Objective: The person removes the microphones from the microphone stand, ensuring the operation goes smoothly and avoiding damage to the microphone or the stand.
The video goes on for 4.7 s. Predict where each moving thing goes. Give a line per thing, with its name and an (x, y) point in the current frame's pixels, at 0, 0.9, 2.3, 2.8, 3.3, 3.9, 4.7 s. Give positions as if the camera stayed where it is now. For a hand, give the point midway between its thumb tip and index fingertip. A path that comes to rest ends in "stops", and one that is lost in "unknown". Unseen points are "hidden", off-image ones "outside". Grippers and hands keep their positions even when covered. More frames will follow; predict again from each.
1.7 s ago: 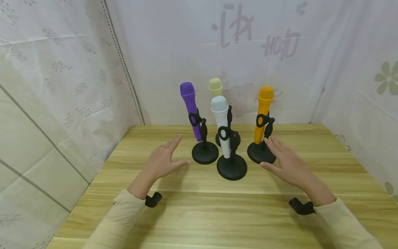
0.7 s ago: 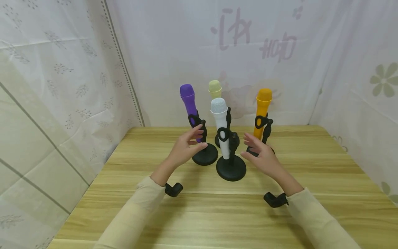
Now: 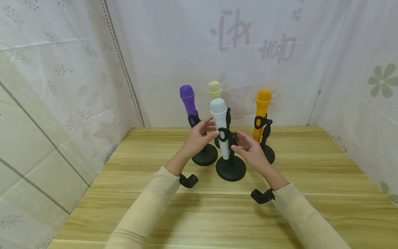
left hand: (211, 124) (217, 120) (216, 119) (217, 119) (217, 117) (217, 115) (217, 110)

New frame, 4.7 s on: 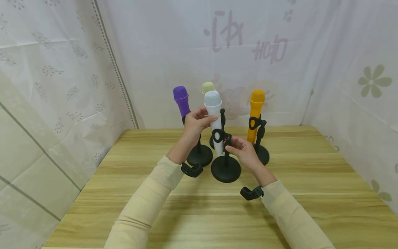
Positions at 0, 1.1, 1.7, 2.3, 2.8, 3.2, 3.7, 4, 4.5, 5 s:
white microphone: (216, 122) (215, 114) (215, 110) (211, 103) (206, 100) (207, 99) (205, 95) (202, 92) (194, 91) (185, 95)
left hand: (211, 112) (210, 103) (209, 97) (205, 91) (197, 86) (197, 84) (195, 80) (191, 77) (182, 76) (172, 79)

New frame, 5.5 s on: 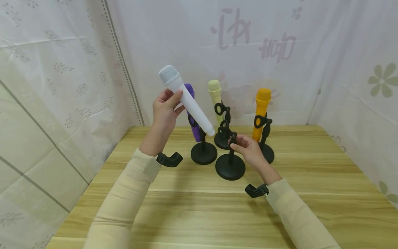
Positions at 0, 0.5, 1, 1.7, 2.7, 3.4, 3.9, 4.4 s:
white microphone: (187, 100) (187, 110) (186, 126) (181, 143) (165, 164) (150, 172) (144, 175) (135, 180)
black microphone stand: (231, 154) (231, 155) (231, 154) (231, 155) (226, 154) (211, 151) (201, 149) (189, 146)
left hand: (175, 87) (174, 96) (174, 111) (170, 127) (156, 146) (141, 152) (136, 156) (128, 159)
right hand: (226, 142) (226, 142) (226, 142) (226, 142) (220, 142) (204, 139) (193, 137) (181, 136)

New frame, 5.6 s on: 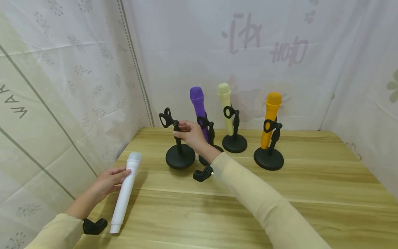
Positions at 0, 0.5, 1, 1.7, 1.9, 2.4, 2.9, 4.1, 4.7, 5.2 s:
white microphone: (126, 191) (123, 197) (122, 198) (122, 200) (123, 200) (123, 200) (124, 200) (128, 200) stops
black microphone stand: (178, 140) (169, 139) (169, 141) (167, 142) (167, 143) (167, 144) (167, 144) (172, 143) (174, 139) (174, 139)
left hand: (125, 172) (124, 177) (123, 179) (125, 181) (126, 182) (127, 183) (126, 183) (129, 182) (129, 181) (127, 170)
right hand: (169, 129) (159, 128) (159, 129) (159, 131) (159, 132) (157, 132) (158, 132) (164, 131) (168, 132) (173, 135)

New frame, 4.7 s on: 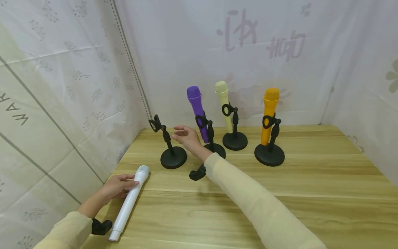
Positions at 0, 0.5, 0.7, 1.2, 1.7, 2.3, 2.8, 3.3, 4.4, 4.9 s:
left hand: (131, 182) (128, 171) (133, 165) (149, 154) (169, 146) (184, 131) (188, 115) (191, 107) (195, 107) (195, 106)
right hand: (168, 132) (172, 135) (175, 136) (185, 138) (196, 140) (208, 138) (213, 139) (211, 136) (205, 131) (207, 131)

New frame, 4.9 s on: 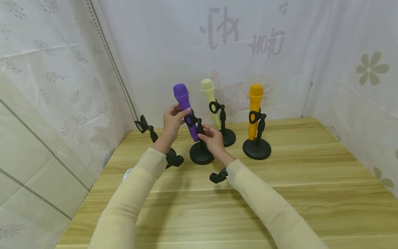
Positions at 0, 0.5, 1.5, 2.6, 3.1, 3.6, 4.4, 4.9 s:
purple microphone: (187, 111) (192, 113) (203, 126) (205, 135) stops
black microphone stand: (201, 139) (205, 142) (212, 160) (214, 167) stops
left hand: (182, 105) (187, 107) (198, 120) (201, 129) stops
right hand: (195, 129) (201, 132) (213, 147) (216, 155) stops

